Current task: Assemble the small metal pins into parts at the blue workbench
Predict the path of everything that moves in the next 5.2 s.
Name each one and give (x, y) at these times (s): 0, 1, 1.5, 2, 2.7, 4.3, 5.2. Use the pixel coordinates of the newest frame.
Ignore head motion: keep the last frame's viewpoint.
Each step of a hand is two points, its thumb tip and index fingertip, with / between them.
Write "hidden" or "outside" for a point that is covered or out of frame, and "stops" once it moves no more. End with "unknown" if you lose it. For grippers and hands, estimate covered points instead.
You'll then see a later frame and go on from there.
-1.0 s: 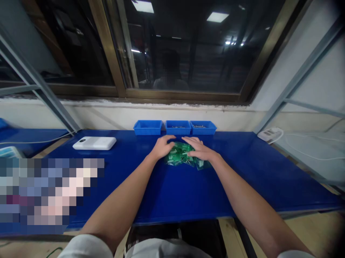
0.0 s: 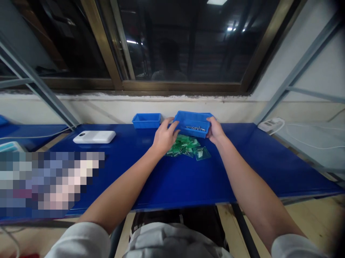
blue plastic bin: (192, 124) (179, 125) (187, 116) (181, 118) (174, 120) stops
blue plastic bin: (201, 118) (201, 118) (201, 118) (201, 118) (196, 120) hidden (179, 128)
pile of small metal pins: (195, 129) (179, 142) (176, 145) stops
left hand: (179, 131)/(180, 125) (170, 137)/(171, 136) (169, 135)/(169, 130) (176, 141)/(174, 134) (177, 139)/(174, 132) unknown
right hand: (207, 115)/(204, 121) (189, 137)/(190, 124) (197, 120)/(205, 108) unknown

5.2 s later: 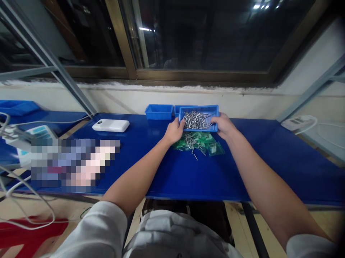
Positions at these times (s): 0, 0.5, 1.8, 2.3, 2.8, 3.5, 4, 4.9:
blue plastic bin: (199, 119) (196, 125) (198, 116) (228, 110) (229, 118) (227, 115) (219, 114) (214, 113)
left hand: (185, 120)/(184, 123) (182, 126)/(182, 126) (187, 125)/(182, 117) (188, 130)/(186, 125) (187, 129)/(185, 122) (183, 126)/(181, 121) (174, 118)/(172, 111) (175, 115)/(169, 113)
right hand: (208, 120)/(206, 116) (207, 128)/(207, 115) (209, 128)/(211, 109) (242, 107)/(244, 110) (232, 117)/(238, 112) (225, 122)/(229, 116) (217, 124)/(221, 114) (216, 118)/(220, 109)

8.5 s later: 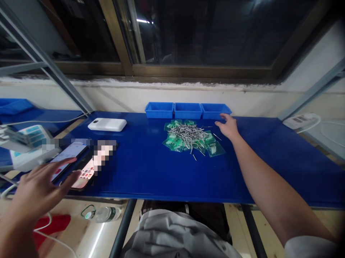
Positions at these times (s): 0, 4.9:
smartphone with pinkish lit screen: (93, 166) (78, 90)
right hand: (216, 122)/(219, 115) (204, 126)/(206, 121)

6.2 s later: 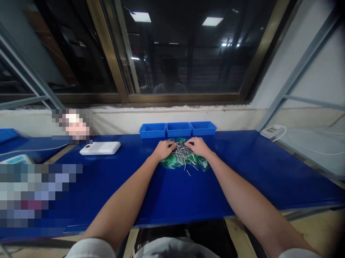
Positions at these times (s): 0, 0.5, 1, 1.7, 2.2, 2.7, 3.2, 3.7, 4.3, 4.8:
pile of small green plastic bags: (184, 159) (184, 158) (184, 156) (183, 152) stops
pile of small metal pins: (183, 153) (184, 151) (183, 151) (182, 145) (183, 150) (185, 153) (185, 148) (185, 147) (182, 148) (182, 148)
left hand: (177, 144)/(178, 146) (179, 145)/(178, 140) (175, 166)/(173, 135) (177, 147)/(177, 141) (173, 145)/(173, 142) (186, 155)/(182, 144) (173, 144)/(172, 144) (180, 149)/(172, 136) (173, 179)/(166, 147) (172, 160)/(161, 141)
right hand: (186, 143)/(184, 146) (184, 153)/(181, 138) (198, 166)/(192, 137) (184, 145)/(184, 141) (187, 150)/(187, 137) (187, 154)/(184, 141) (191, 145)/(191, 140) (190, 144)/(192, 132) (204, 179)/(206, 149) (203, 155)/(211, 135)

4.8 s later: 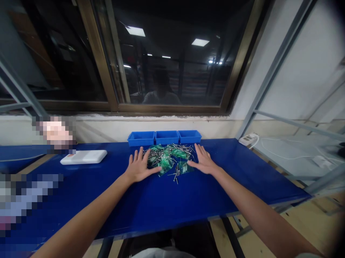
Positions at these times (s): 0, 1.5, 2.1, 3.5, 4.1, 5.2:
left hand: (158, 168)/(149, 150) (148, 151)/(152, 149) (152, 151)/(153, 152) (166, 149)/(167, 148) (164, 151)/(166, 151) (155, 147)/(155, 144)
right hand: (188, 162)/(195, 144) (193, 140)/(192, 146) (186, 141)/(187, 148) (173, 149)/(172, 152) (170, 147)/(170, 151) (188, 137)/(188, 133)

